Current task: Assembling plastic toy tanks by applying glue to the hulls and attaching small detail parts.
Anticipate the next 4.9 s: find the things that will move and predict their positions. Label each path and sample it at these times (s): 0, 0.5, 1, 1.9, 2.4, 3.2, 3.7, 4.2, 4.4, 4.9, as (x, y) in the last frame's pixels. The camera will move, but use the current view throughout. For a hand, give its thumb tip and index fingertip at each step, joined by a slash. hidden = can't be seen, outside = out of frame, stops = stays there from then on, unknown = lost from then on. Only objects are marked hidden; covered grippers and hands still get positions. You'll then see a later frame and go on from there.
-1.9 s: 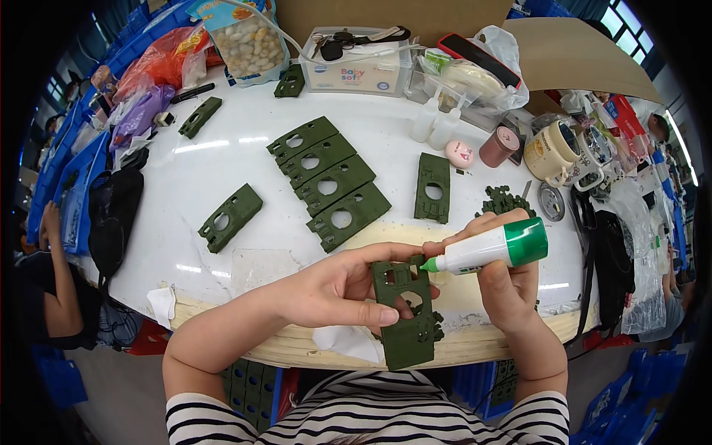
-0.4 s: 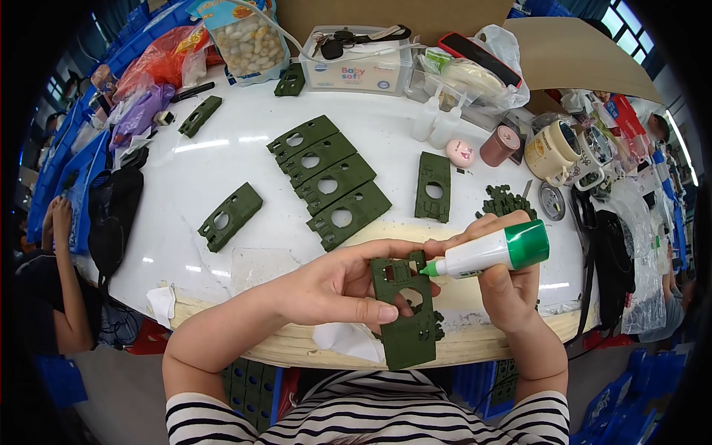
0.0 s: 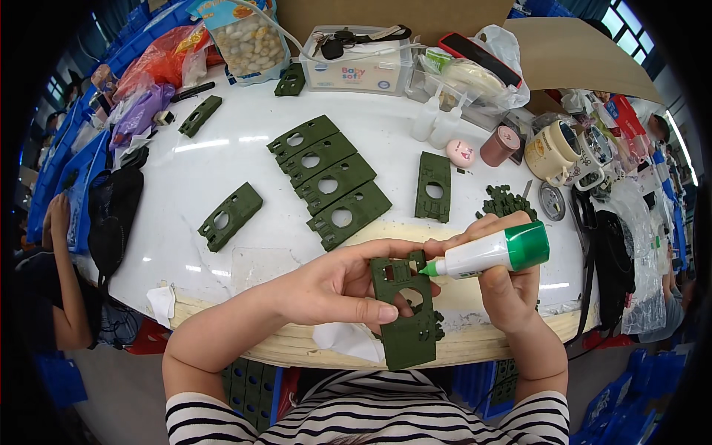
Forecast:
green toy tank hull: (405, 310) (398, 297) (230, 134) (246, 110) (381, 219) (401, 244) (395, 246) (397, 246) (396, 246) (409, 254)
white and green glue bottle: (489, 251) (515, 224) (518, 228) (482, 304) stops
small green plastic detail part: hidden hidden hidden hidden hidden (491, 184) (474, 226) (477, 224) (479, 224) hidden
left hand: (399, 317)/(432, 245) (383, 316)/(410, 233) (243, 131)/(210, 126) (243, 136)/(226, 119) (346, 252)/(350, 188) (377, 279)/(378, 216) (373, 281)/(376, 215) (373, 279)/(378, 219) (372, 279)/(376, 220) (381, 285)/(386, 231)
right hand: (502, 273)/(476, 237) (539, 232)/(505, 205) (533, 230)/(511, 199) (466, 308)/(473, 266) (510, 208)/(512, 206) (496, 196)/(507, 196) (480, 233)/(471, 218) (487, 223)/(474, 214) (489, 224)/(476, 217) (466, 260)/(467, 253)

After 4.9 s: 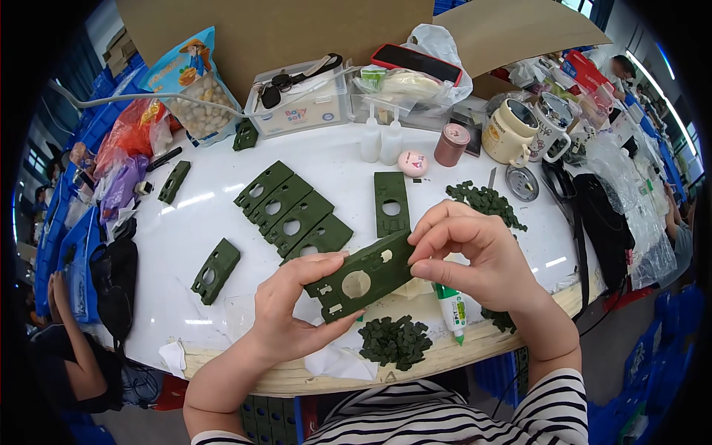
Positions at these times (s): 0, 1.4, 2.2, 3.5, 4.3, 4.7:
green toy tank hull: (365, 277) (372, 287) (372, 288) (373, 284) (339, 245) (338, 243)
left hand: (353, 309)/(338, 260) (364, 313)/(353, 272) (367, 313)/(355, 274) (362, 313)/(349, 270) (332, 279)/(309, 226) (330, 278)/(308, 225)
right hand: (419, 272)/(419, 264) (411, 272)/(415, 268) (410, 271)/(417, 266) (415, 256)/(425, 254) (415, 332)/(404, 327) (416, 339)/(401, 334)

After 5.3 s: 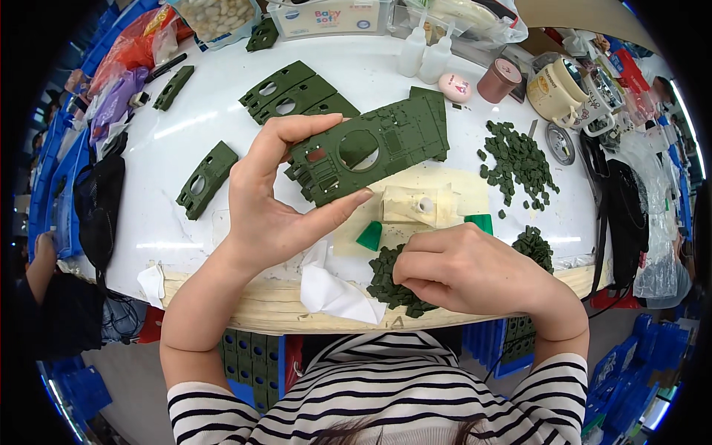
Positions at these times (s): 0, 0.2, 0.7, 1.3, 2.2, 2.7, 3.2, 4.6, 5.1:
green toy tank hull: (366, 148) (365, 149) (366, 149) (368, 149) (369, 155) (399, 193) (425, 260) (415, 262) (415, 273)
small green plastic detail part: hidden hidden hidden hidden (438, 244) (501, 171) (447, 219) hidden (411, 240)
right hand: (421, 284)/(418, 277) (418, 282)/(414, 275) (422, 278)/(410, 267) (445, 262)/(432, 252) (447, 251)/(448, 238) (506, 184)/(497, 172) (459, 228)/(457, 221) (414, 271)/(424, 264) (420, 257)/(433, 246)

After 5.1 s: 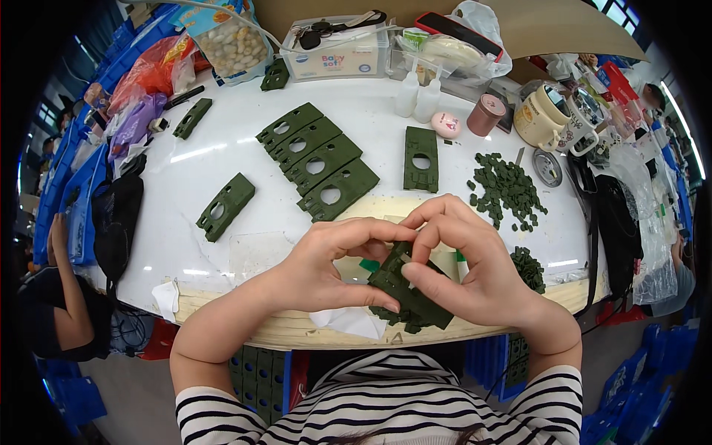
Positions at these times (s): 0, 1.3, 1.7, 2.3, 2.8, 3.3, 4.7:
green toy tank hull: (409, 287) (395, 300) (394, 304) (394, 303) (391, 308) (351, 330) (358, 213)
left hand: (391, 307)/(411, 234) (381, 286)/(417, 233) (385, 296)/(422, 243) (387, 297)/(422, 243) (385, 302)/(425, 243) (366, 301)/(411, 227) (369, 238)/(376, 171)
right hand: (413, 272)/(424, 263) (412, 274)/(412, 258) (408, 280)/(407, 267) (410, 278)/(408, 266) (412, 283)/(414, 264) (402, 334)/(374, 274) (518, 257)/(525, 250)

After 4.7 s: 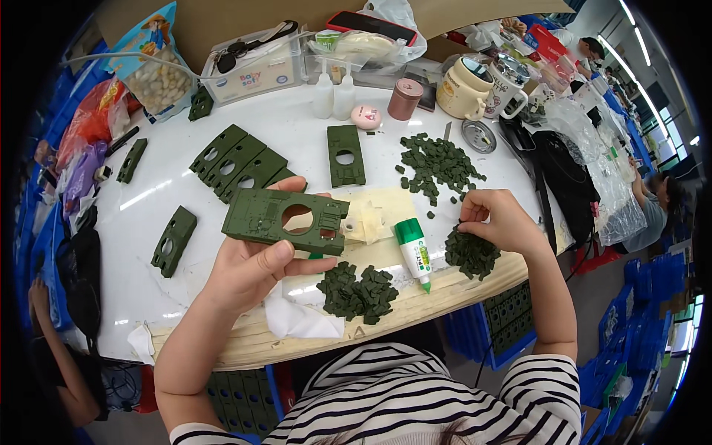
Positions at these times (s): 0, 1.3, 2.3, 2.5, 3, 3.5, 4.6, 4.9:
green toy tank hull: (285, 220) (289, 214) (294, 218) (295, 218) (294, 220) (290, 213) (239, 257) (216, 252)
green toy tank hull: (280, 179) (280, 179) (280, 179) (280, 179) (280, 179) (280, 179) (267, 210) (267, 213)
small green plastic detail part: (458, 226) (347, 233) (335, 239) (334, 240) (333, 241) (332, 235) hidden hidden
right hand: (465, 229)/(470, 221) (358, 236)/(356, 229) (350, 243)/(354, 236) (351, 244)/(353, 236) (349, 244)/(355, 235) (347, 233)/(352, 225) (365, 198)/(368, 197) (367, 196)/(369, 198)

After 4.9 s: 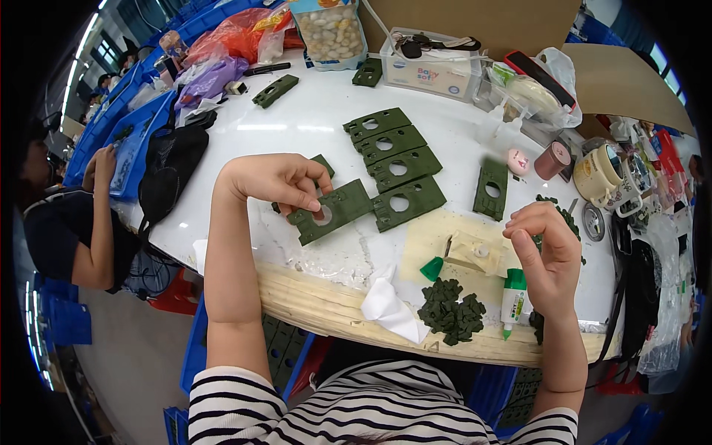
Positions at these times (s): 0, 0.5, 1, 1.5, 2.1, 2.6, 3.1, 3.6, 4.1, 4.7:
green toy tank hull: (332, 211) (308, 201) (304, 203) (303, 200) (303, 200) (303, 200) (303, 200) (303, 200) hidden hidden
green toy tank hull: (315, 170) (315, 170) (315, 170) (286, 169) (294, 115) (303, 119) stops
green toy tank hull: (408, 202) (394, 212) (394, 212) (394, 212) (394, 212) (398, 211) (395, 211) (405, 200) (426, 198) (420, 193)
left hand: (316, 209)/(324, 196) (293, 198)/(300, 190) (286, 189)/(286, 187) (275, 192)/(279, 154) (297, 119)/(278, 101) (382, 220)/(378, 191) (368, 238)/(370, 196) (375, 230)/(393, 170) (402, 230)/(406, 166) (395, 226)/(391, 162)

